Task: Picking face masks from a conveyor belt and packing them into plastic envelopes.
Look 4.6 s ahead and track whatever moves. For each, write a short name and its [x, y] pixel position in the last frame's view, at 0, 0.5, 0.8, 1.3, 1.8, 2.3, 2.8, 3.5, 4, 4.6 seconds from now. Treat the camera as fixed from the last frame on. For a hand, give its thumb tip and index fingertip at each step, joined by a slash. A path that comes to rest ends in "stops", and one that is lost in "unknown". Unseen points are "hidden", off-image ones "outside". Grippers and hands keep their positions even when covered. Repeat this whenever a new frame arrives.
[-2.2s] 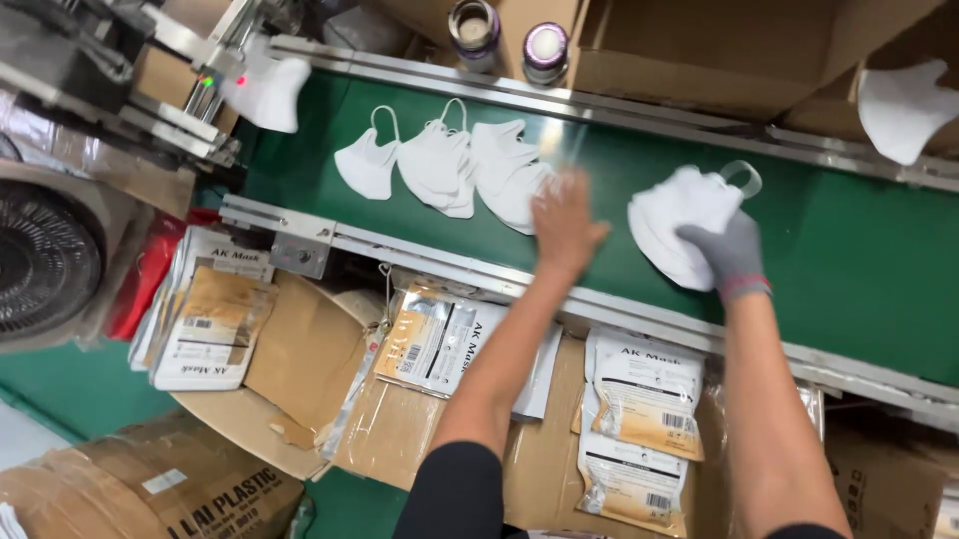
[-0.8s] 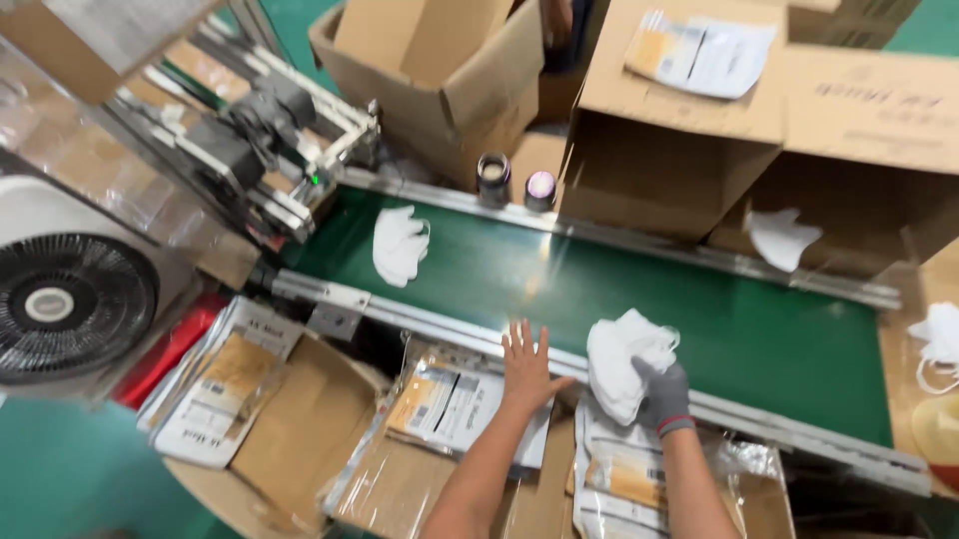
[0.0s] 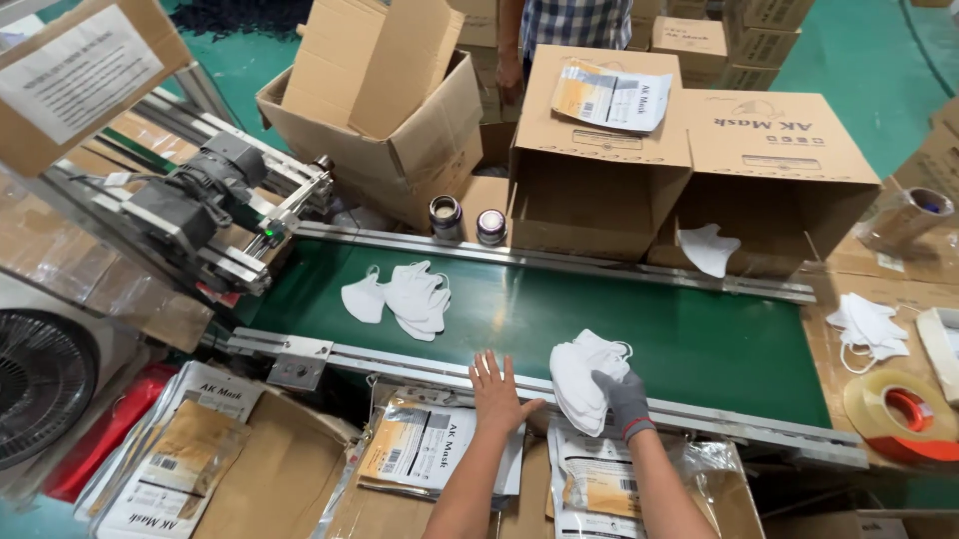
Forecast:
stack of white face masks: [587, 380] [587, 376] [586, 377] [591, 388] [595, 371] [467, 336] [484, 348] [503, 359] [544, 314] [599, 330]
small pile of white face masks: [418, 299] [418, 299] [418, 299] [418, 299] [396, 308] hidden hidden hidden hidden hidden
single white face mask: [706, 249] [706, 249] [706, 249] [706, 249] [706, 249] [706, 249] [706, 249] [706, 249] [706, 249] [657, 244]
left hand: [544, 403]/[504, 355] [544, 399]/[504, 351] [542, 399]/[503, 351] [541, 409]/[505, 361] [424, 340]/[395, 330] [458, 353]/[456, 340] [483, 362]/[474, 345] [508, 384]/[494, 343] [528, 298]/[528, 294] [579, 324]/[580, 311]
right hand: [595, 372]/[599, 362] [595, 368]/[598, 359] [594, 368]/[599, 360] [597, 385]/[604, 372] [600, 367]/[606, 349] [518, 325]/[512, 310] [490, 373]/[497, 343] [508, 379]/[519, 334] [602, 366]/[602, 349] [669, 272]/[669, 268]

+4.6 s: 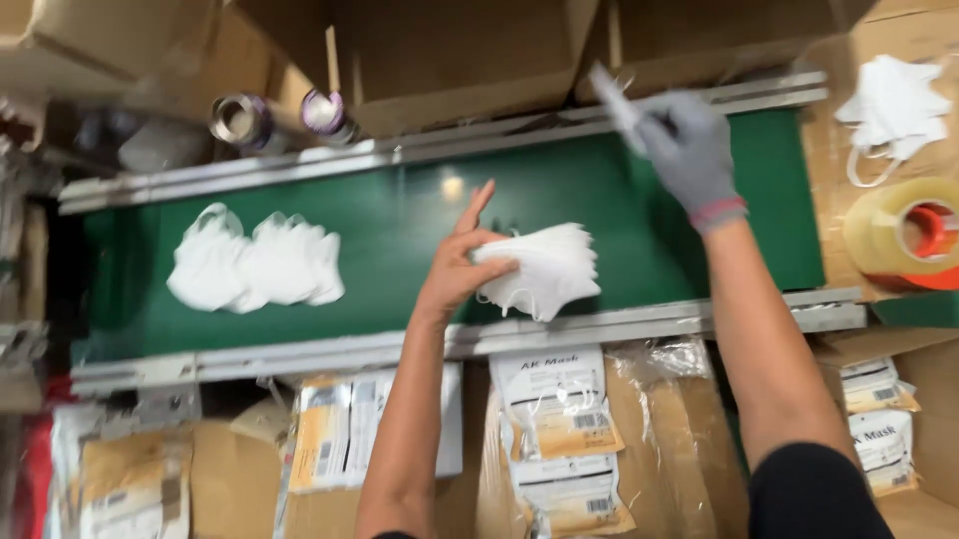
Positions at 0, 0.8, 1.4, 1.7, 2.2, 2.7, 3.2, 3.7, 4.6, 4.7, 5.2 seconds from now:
stack of white face masks: [542, 269] [531, 279] [455, 384] [440, 438] [476, 427] hidden hidden hidden hidden hidden hidden
AK Mask plastic envelope: [367, 427] [378, 401] [379, 421] [359, 467] [452, 421] [489, 492] [472, 523] [465, 469] [567, 449] stops
stack of white face masks: [294, 262] [294, 262] [294, 262] [294, 262] [294, 262] [294, 262] [294, 262] [294, 262] [294, 262] [448, 233] [492, 190]
left hand: [513, 266]/[510, 246] [401, 393]/[399, 394] [404, 406]/[404, 403] [395, 455]/[398, 452] [421, 515]/[373, 502] outside outside/[409, 536] [380, 456]/[386, 451] [352, 295]/[352, 292] [374, 265]/[372, 260] [509, 234]/[498, 230]
right hand: [642, 124]/[642, 113] [522, 316]/[525, 282] [470, 390]/[465, 373] [451, 435]/[446, 416] [498, 452]/[501, 432] [506, 430]/[507, 420] [472, 499]/[486, 478] [548, 534]/[543, 495] [485, 225]/[532, 230] [431, 243]/[476, 208] [498, 199]/[504, 183]

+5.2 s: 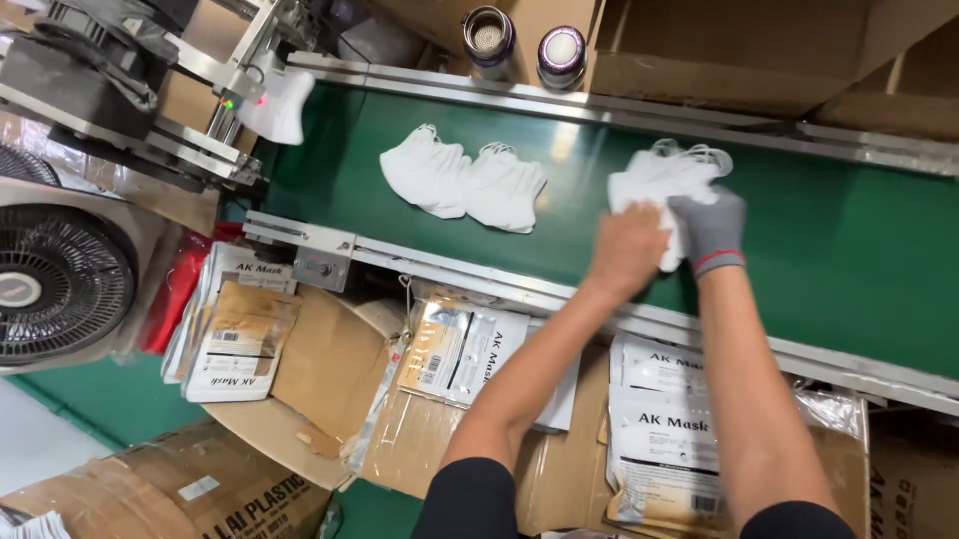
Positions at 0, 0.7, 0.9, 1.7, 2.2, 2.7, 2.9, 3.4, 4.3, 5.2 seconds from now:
stack of white face masks: [662, 192] [644, 210] [532, 157] [473, 300] [476, 403] [496, 456] [482, 526] outside hidden hidden
small pile of white face masks: [426, 174] [400, 154] hidden hidden hidden hidden hidden hidden hidden hidden
AK Mask plastic envelope: [470, 356] [470, 356] [470, 356] [470, 356] [471, 353] [473, 343] [466, 355] [465, 379] [561, 408] outside
left hand: [671, 237]/[660, 231] [457, 175]/[428, 161] [555, 201]/[536, 174] [528, 270]/[488, 210] [499, 359]/[494, 361] [506, 349]/[507, 348] [495, 349]/[492, 347] [493, 394]/[491, 390] [560, 469]/[564, 438] [559, 495]/[543, 481]
right hand: [669, 202]/[677, 189] [662, 202]/[668, 181] [561, 175]/[562, 152] [524, 281]/[530, 224] [574, 288]/[583, 255] [587, 318]/[589, 300] [575, 343]/[575, 322] [546, 383]/[550, 365] [587, 427]/[575, 384] [564, 526]/[578, 515]

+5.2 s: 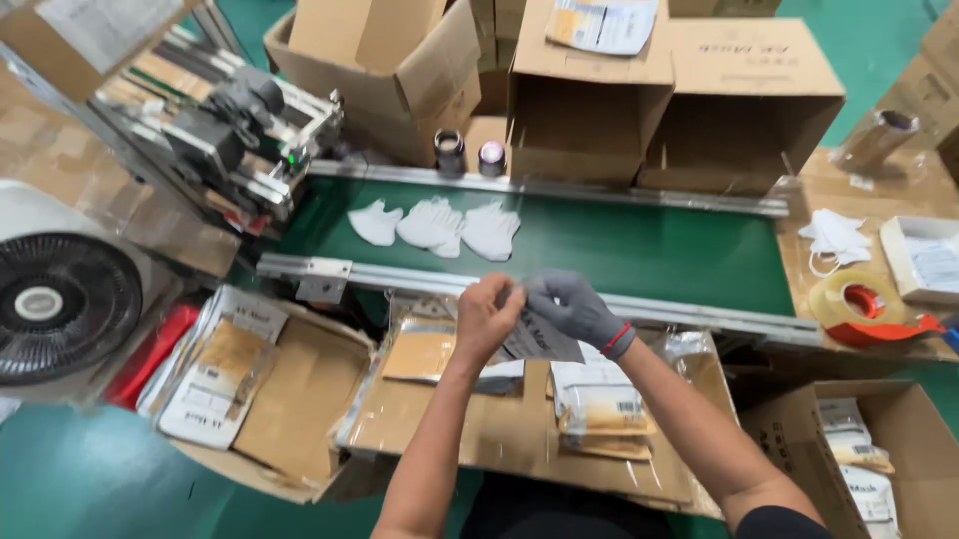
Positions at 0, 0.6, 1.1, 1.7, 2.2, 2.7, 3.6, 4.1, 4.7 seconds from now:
AK Mask plastic envelope: [536, 329] [647, 283] [591, 339] hidden hidden hidden hidden hidden hidden
bundle of filled AK Mask envelopes: [599, 398] [599, 398] [592, 368] [657, 353] [887, 504] [783, 440] [797, 452] [764, 448] [826, 407]
printed paper slip: [935, 266] [935, 266] [935, 266] [935, 266] [935, 266] [935, 266] [935, 266] [908, 255] [876, 363]
open AK Mask cardboard carton: [847, 457] [847, 457] [847, 457] [847, 457] [847, 457] [812, 437] [810, 454] [779, 463] [828, 412]
left hand: [523, 290]/[513, 293] [522, 291]/[498, 268] [591, 396]/[572, 335] [560, 289]/[560, 271] [589, 272]/[586, 269] [780, 425]/[827, 417] [820, 419]/[830, 420] [877, 278]/[883, 269] [825, 392]/[852, 372]
right hand: [528, 302]/[536, 306] [662, 284]/[661, 268] [621, 345]/[617, 355] [690, 357]/[690, 337] [915, 493]/[905, 489] [785, 442]/[836, 449] [748, 441]/[803, 448] [741, 455]/[785, 450] [786, 435]/[811, 434]

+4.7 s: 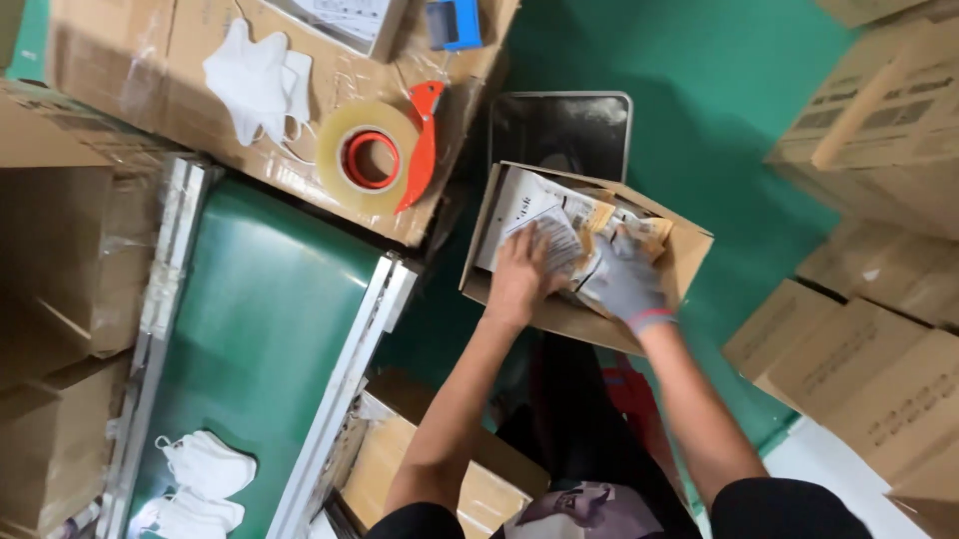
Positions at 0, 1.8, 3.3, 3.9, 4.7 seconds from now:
bundle of filled AK Mask envelopes: [577, 240] [609, 259] stops
printed paper slip: [545, 240] [594, 251] stops
stack of white face masks: [208, 464] [208, 464] [354, 295] [308, 355] [314, 380]
open AK Mask cardboard carton: [584, 258] [610, 255] stops
left hand: [561, 276]/[546, 232] outside [367, 458]/[366, 463] [352, 525]/[340, 527] [285, 469]/[260, 496]
right hand: [591, 282]/[599, 234] [759, 435]/[754, 418] [338, 323]/[343, 290] [278, 430]/[276, 407] [291, 439]/[269, 415]

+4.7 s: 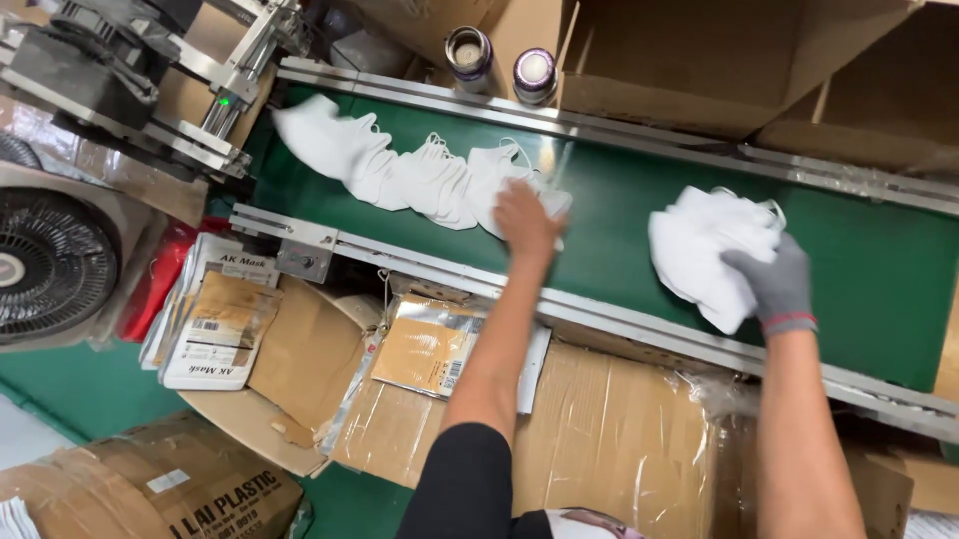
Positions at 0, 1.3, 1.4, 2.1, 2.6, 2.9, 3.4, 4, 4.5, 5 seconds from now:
stack of white face masks: [715, 255] [602, 276] [603, 270] [611, 355] [596, 436] [591, 469] [617, 463] [626, 447] [557, 318] [571, 348]
AK Mask plastic envelope: [442, 353] [442, 353] [442, 353] [466, 363] [457, 351] stops
left hand: [560, 214]/[517, 184] [575, 297]/[567, 234] [584, 291]/[571, 233] [503, 348]/[502, 336] [583, 348]/[585, 329] [562, 368]/[569, 343] [623, 417]/[617, 381] [594, 387]/[591, 345] [544, 319]/[540, 298] [563, 339]/[563, 311]
right hand: [725, 255]/[746, 229] [612, 284]/[618, 226] [597, 287]/[608, 230] [617, 318]/[632, 289] [659, 349]/[659, 335] [712, 353]/[702, 356] [608, 416]/[628, 371] [629, 415]/[631, 373] [584, 229]/[601, 202] [621, 302]/[616, 303]

